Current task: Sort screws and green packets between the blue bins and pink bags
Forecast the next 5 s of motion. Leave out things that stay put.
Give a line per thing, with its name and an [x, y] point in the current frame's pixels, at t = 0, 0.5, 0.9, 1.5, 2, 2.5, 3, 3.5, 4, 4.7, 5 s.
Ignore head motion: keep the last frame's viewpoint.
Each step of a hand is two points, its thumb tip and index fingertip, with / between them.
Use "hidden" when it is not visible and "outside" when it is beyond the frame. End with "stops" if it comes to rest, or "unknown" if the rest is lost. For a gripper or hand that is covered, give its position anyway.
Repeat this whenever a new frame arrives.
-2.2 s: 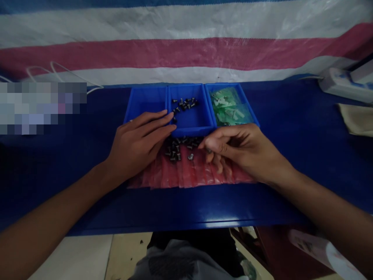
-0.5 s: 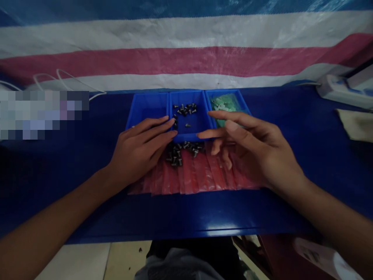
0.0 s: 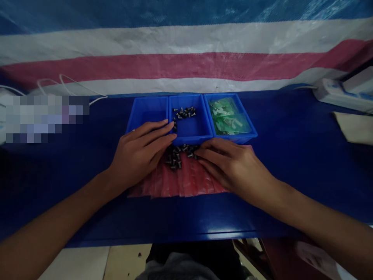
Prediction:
small black screw: hidden hidden [207, 156] [185, 129] hidden hidden hidden hidden hidden hidden hidden
right hand: [201, 157]/[194, 160] [204, 153]/[197, 160] [204, 154]/[201, 149] [206, 151]/[195, 148] [200, 161]/[193, 159] [217, 134]/[208, 122] [193, 166]/[188, 168] [197, 162]/[194, 161] [213, 138]/[199, 122] [186, 169]/[174, 171] [182, 173]/[175, 177]

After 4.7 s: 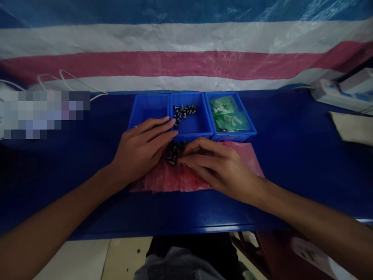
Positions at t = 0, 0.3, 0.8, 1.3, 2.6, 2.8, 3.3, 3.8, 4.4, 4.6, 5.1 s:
small black screw: hidden hidden hidden hidden hidden [196, 160] [194, 120] hidden hidden hidden hidden
right hand: [187, 165]/[175, 166] [182, 169]/[176, 172] [181, 171]/[176, 174] [206, 157]/[204, 156] [181, 174]/[171, 179] [190, 168]/[185, 164] [213, 135]/[203, 122] [184, 165]/[177, 164] [199, 186]/[209, 177] [202, 155]/[208, 158] [197, 156]/[189, 157]

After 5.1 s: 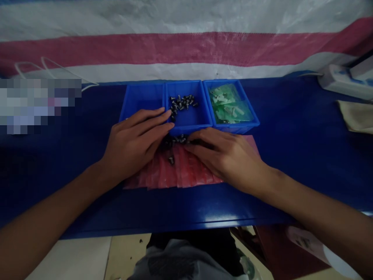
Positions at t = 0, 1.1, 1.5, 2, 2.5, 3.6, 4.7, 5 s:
small black screw: hidden [203, 159] [186, 115] hidden hidden hidden hidden hidden
small black screw: hidden hidden [197, 142] [195, 139] [207, 142] [192, 113] hidden hidden
small black screw: [171, 160] [171, 160] [171, 160] [171, 160] [171, 160] [171, 160] [194, 155] [203, 152]
right hand: [194, 150]/[186, 152] [192, 171]/[199, 165] [214, 123]/[206, 101] [200, 145]/[195, 149] [200, 151]/[194, 144] [201, 153]/[185, 154] [179, 174]/[169, 177] [194, 150]/[194, 151]

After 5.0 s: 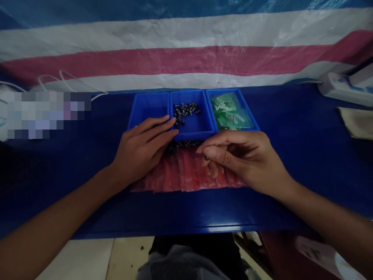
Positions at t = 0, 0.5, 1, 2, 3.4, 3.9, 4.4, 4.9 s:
left hand: [169, 139]/[179, 133] [170, 139]/[178, 133] [170, 139]/[180, 134] [170, 139]/[181, 134] [169, 139]/[178, 133] [170, 138]/[179, 133] [162, 133]/[180, 123] [158, 128]/[175, 109]
right hand: [198, 155]/[198, 156] [204, 149]/[189, 146] [194, 158]/[186, 161] [217, 125]/[205, 109] [200, 158]/[193, 162] [216, 131]/[202, 124] [179, 161]/[173, 157] [175, 153]/[171, 158]

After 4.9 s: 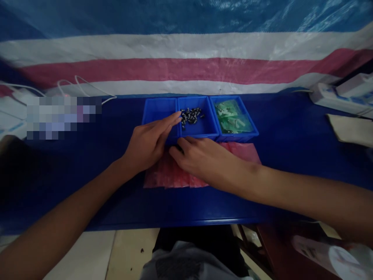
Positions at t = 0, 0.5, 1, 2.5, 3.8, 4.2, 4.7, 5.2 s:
left hand: [169, 129]/[186, 113] [161, 123]/[173, 117] [168, 140]/[174, 143] [192, 149]/[192, 144] [177, 138]/[187, 130] [177, 137]/[186, 135] stops
right hand: [183, 152]/[178, 157] [170, 154]/[170, 158] [205, 151]/[202, 157] [203, 158]/[196, 146] [223, 131]/[210, 108] [203, 154]/[199, 156] [202, 152]/[195, 154] [204, 156]/[207, 159]

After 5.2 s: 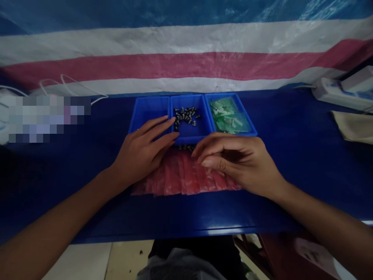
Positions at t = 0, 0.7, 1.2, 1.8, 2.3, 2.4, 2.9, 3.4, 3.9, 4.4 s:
small black screw: hidden hidden hidden hidden hidden hidden hidden [192, 148] [190, 170] [192, 156]
right hand: [195, 163]/[199, 165] [224, 120]/[206, 124] [202, 158]/[195, 160] [200, 168]/[207, 169] [214, 145]/[214, 150] [212, 147]/[214, 154] [211, 150]/[207, 151] [202, 156]/[196, 158] [198, 164]/[194, 172] [195, 176]/[192, 182]

